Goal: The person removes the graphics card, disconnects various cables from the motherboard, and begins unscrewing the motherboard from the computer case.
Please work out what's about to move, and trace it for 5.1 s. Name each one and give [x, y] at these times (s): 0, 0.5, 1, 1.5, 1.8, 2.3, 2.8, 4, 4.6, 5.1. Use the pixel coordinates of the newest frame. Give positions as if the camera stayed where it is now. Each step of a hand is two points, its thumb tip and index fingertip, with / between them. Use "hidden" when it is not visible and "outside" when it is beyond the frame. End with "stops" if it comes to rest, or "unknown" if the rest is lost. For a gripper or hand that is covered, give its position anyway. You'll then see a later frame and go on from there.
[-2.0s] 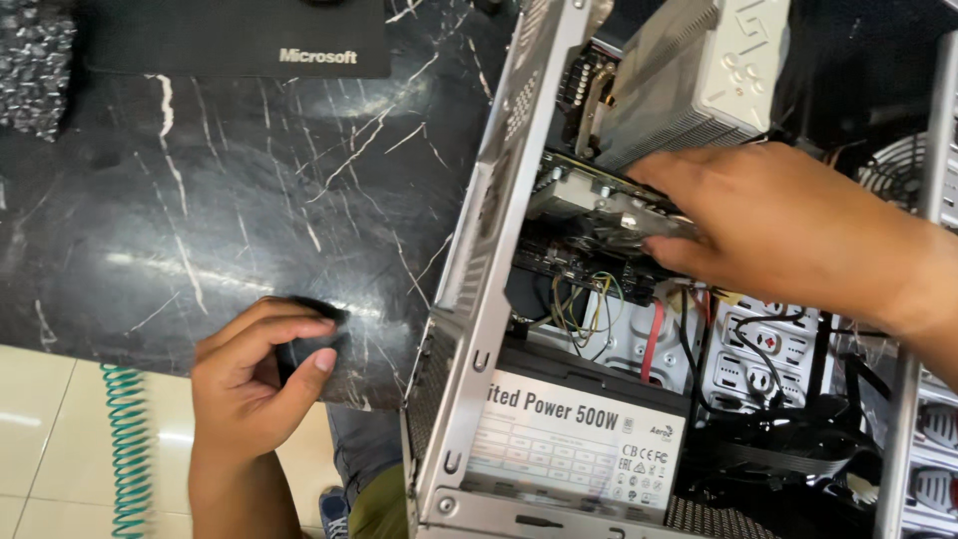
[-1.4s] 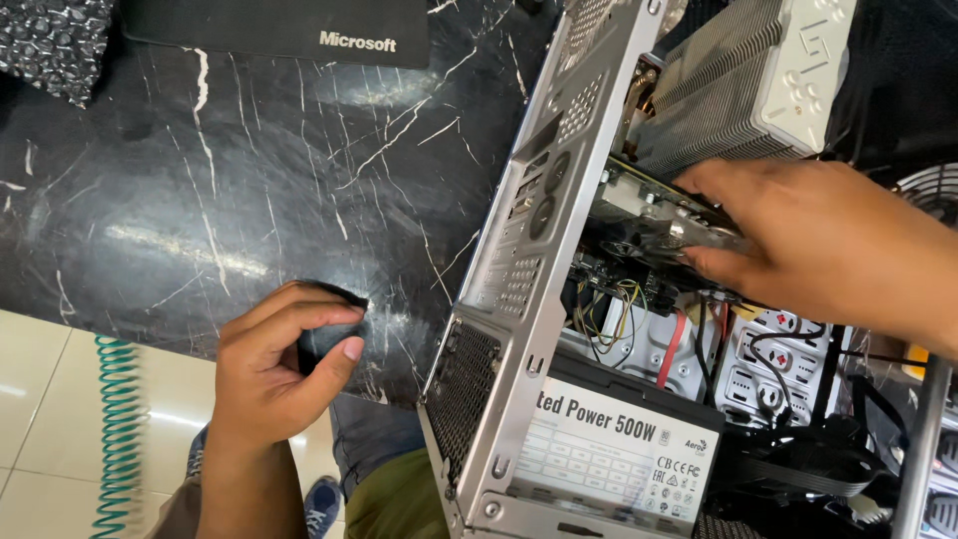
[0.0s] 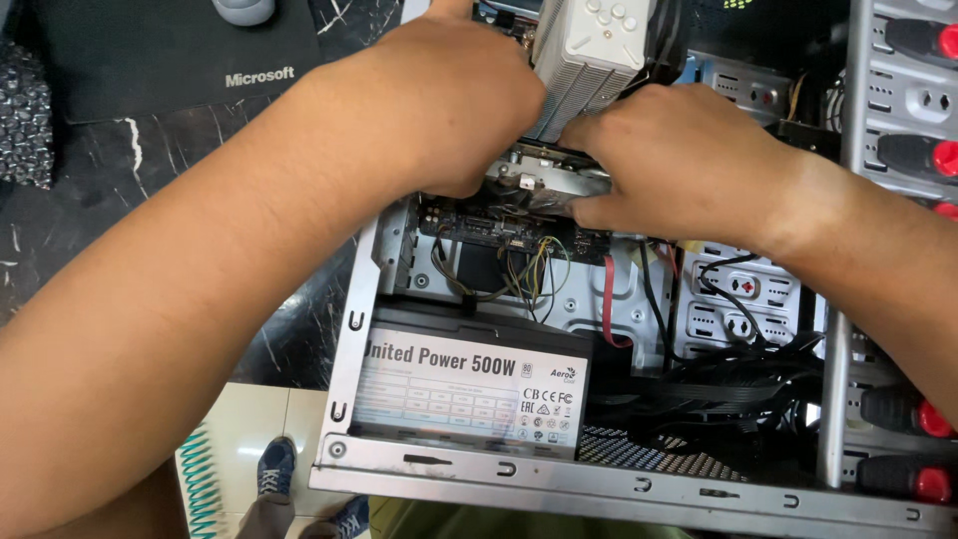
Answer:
AMD dual-fan graphics card: [557, 180] [560, 177] [593, 154] [587, 167] [579, 165] [564, 163] [566, 155] [605, 178] [601, 178] [594, 177]
left hand: [446, 156]/[456, 161] [474, 184]/[477, 141] [479, 157]/[494, 136] [481, 184]/[513, 121] [468, 190]/[486, 144] [464, 177]/[485, 110] [461, 178]/[454, 147] [450, 153]/[453, 155] [473, 179]/[472, 149] [476, 179]/[460, 149]
right hand: [587, 215]/[580, 164] [593, 214]/[587, 159] [642, 198]/[655, 147] [633, 215]/[628, 153] [625, 206]/[627, 158] [600, 202]/[615, 161] [590, 201]/[586, 146] [707, 228]/[694, 185] stops

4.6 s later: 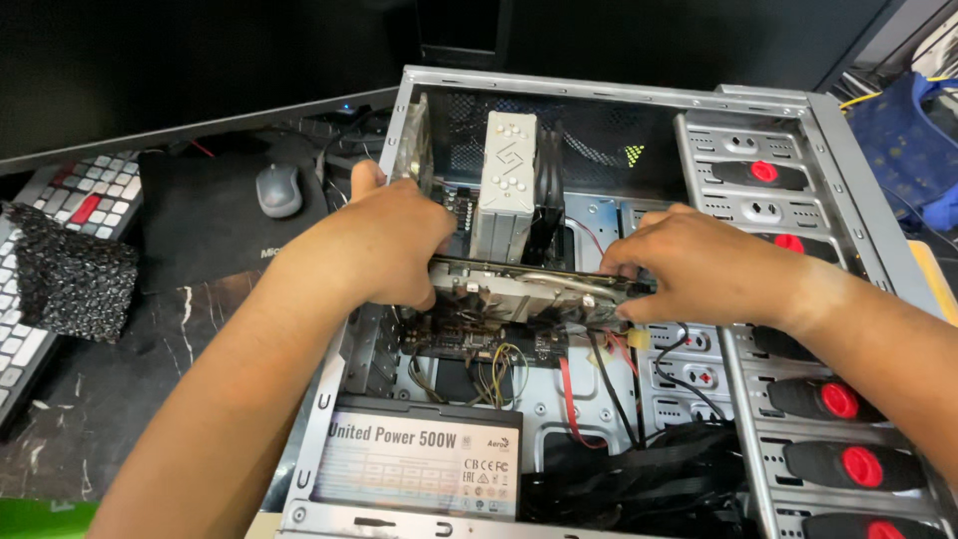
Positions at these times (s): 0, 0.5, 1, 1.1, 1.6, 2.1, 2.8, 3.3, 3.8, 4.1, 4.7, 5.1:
AMD dual-fan graphics card: [527, 295] [521, 294] [522, 292] [523, 293] [523, 296] [520, 290] [620, 236] [730, 248] [652, 198] [573, 201] [119, 285] [190, 348]
left hand: [424, 303]/[423, 283] [427, 303]/[413, 283] [421, 300]/[410, 285] [423, 303]/[411, 284] [418, 300]/[409, 287] [419, 293]/[406, 281] [481, 215]/[508, 148] [511, 178]/[534, 183] [599, 218]/[616, 209] [543, 196]/[555, 181] [107, 259]/[135, 258] [187, 342]/[201, 328]
right hand: [627, 323]/[610, 289] [626, 324]/[613, 291] [625, 322]/[612, 292] [624, 323]/[612, 291] [630, 319]/[615, 294] [629, 320]/[612, 300] [776, 262]/[748, 220] [905, 291]/[862, 256] [806, 317]/[716, 267] [696, 343]/[630, 297] [650, 315]/[622, 293] [617, 351]/[607, 323]

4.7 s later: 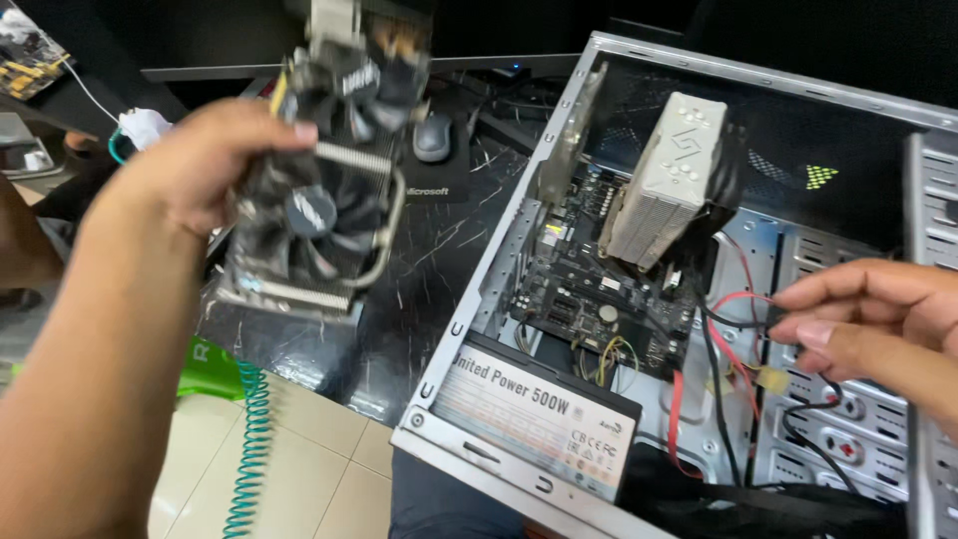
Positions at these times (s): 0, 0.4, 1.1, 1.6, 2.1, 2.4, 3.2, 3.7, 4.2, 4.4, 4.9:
AMD dual-fan graphics card: [329, 165] [345, 250] [342, 238] [334, 240] [332, 238] [333, 236] [347, 226] stops
left hand: [311, 149]/[327, 156] [335, 244]/[346, 237] [334, 231]/[328, 227] [326, 233]/[315, 226] [327, 232]/[317, 222] [330, 230]/[321, 212] [341, 230]/[334, 215] [485, 335]/[438, 308] [651, 220]/[652, 217] [636, 215]/[641, 213] [633, 216]/[635, 208]
right hand: [811, 340]/[779, 309] [746, 372]/[741, 340] [744, 384]/[741, 354] [741, 388]/[743, 354] [747, 375]/[744, 352] [760, 362]/[753, 346] [952, 335]/[948, 315] [907, 338]/[912, 350] [783, 315]/[790, 306] [792, 304]/[777, 310] [798, 310]/[782, 322]

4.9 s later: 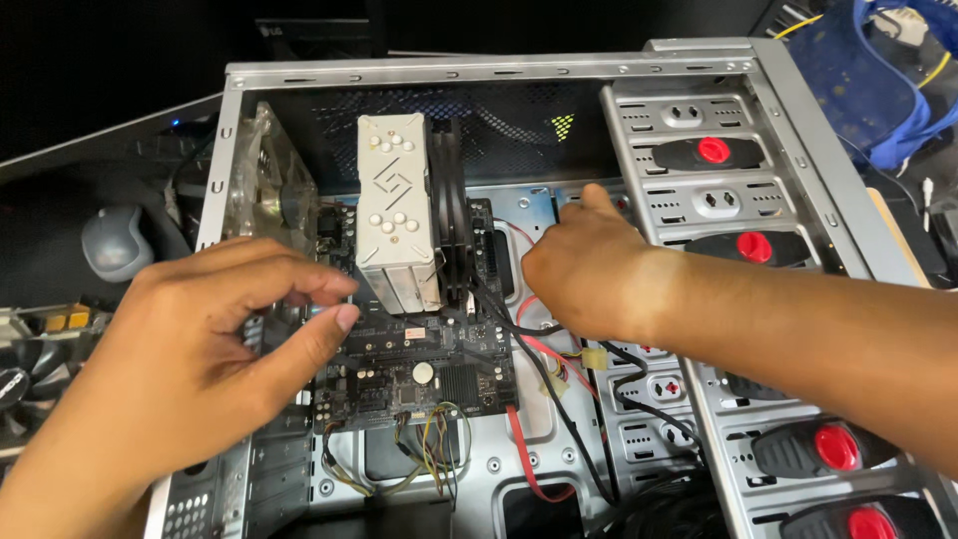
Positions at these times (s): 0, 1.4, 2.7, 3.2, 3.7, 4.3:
red SATA cable: [524, 454] [524, 454] [532, 460] [532, 456] [574, 447] [598, 460]
right hand: [585, 295]/[578, 310] [566, 298]/[563, 303] [503, 415]/[496, 409] [514, 415]/[503, 412] [586, 402]/[593, 385] [642, 410]/[633, 413]

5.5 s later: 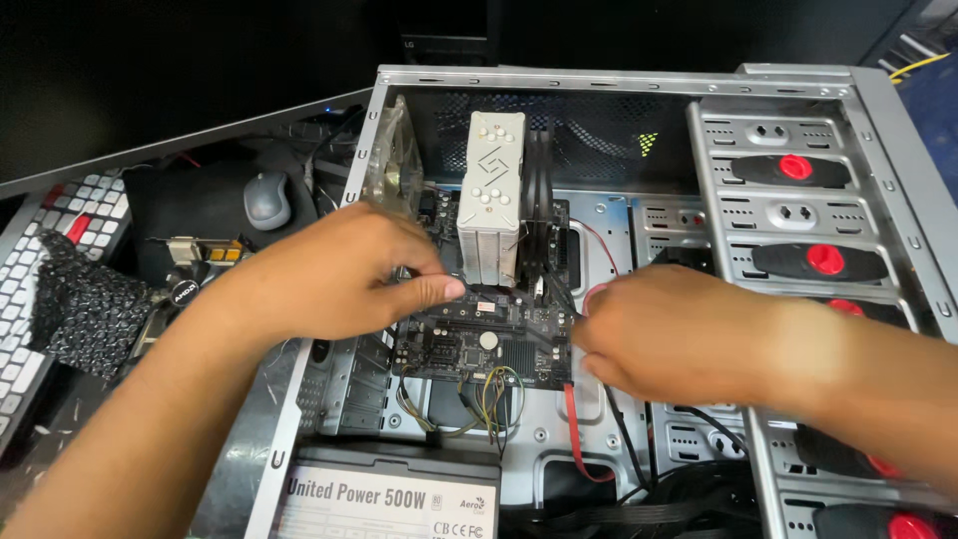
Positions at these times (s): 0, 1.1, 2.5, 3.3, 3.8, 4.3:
bundle of thin multicolored wires: [493, 401] [489, 412] [468, 407] [471, 397] [475, 400] [479, 404]
black power cable: [578, 317] [614, 329] [672, 412] stops
left hand: [458, 306]/[446, 309] [475, 392]/[505, 405] [478, 394]/[474, 358] [451, 398]/[441, 361] [458, 402]/[451, 369] [473, 399]/[445, 387]
right hand: [596, 371]/[627, 367] [632, 391]/[630, 379] [516, 380]/[516, 375] [496, 383]/[502, 383] [509, 397]/[514, 387] [496, 387]/[517, 387]

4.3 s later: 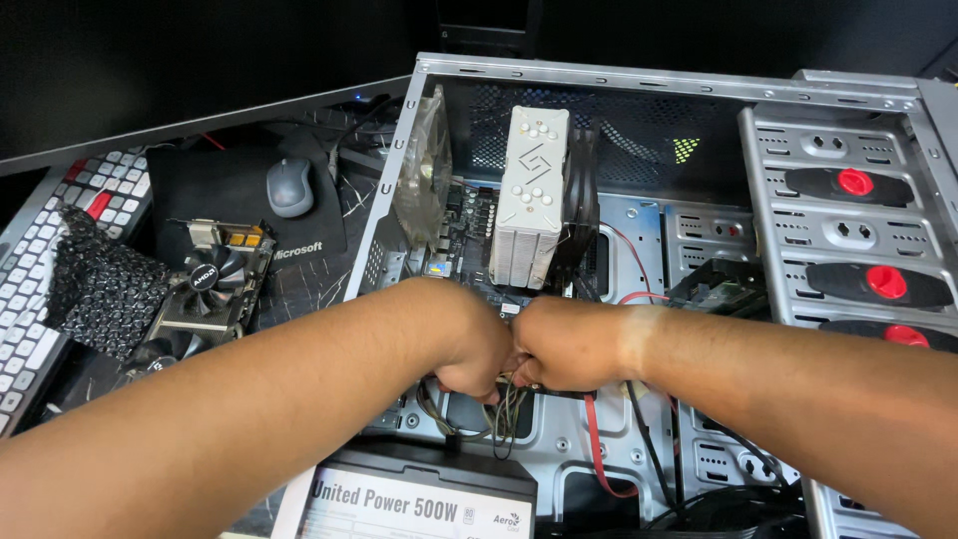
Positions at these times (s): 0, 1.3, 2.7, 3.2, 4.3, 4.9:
bundle of thin multicolored wires: [506, 407] [499, 406] [502, 410] [533, 436] [514, 421] [511, 419]
left hand: [499, 402]/[469, 388] [458, 392]/[448, 373] [463, 400]/[466, 365] [491, 424]/[566, 443] [424, 217]/[474, 219] [419, 226]/[477, 221]
right hand: [522, 390]/[543, 391] [531, 393]/[519, 381] [530, 400]/[540, 398] [561, 351]/[560, 368] [502, 379]/[503, 378] [496, 389]/[501, 379]

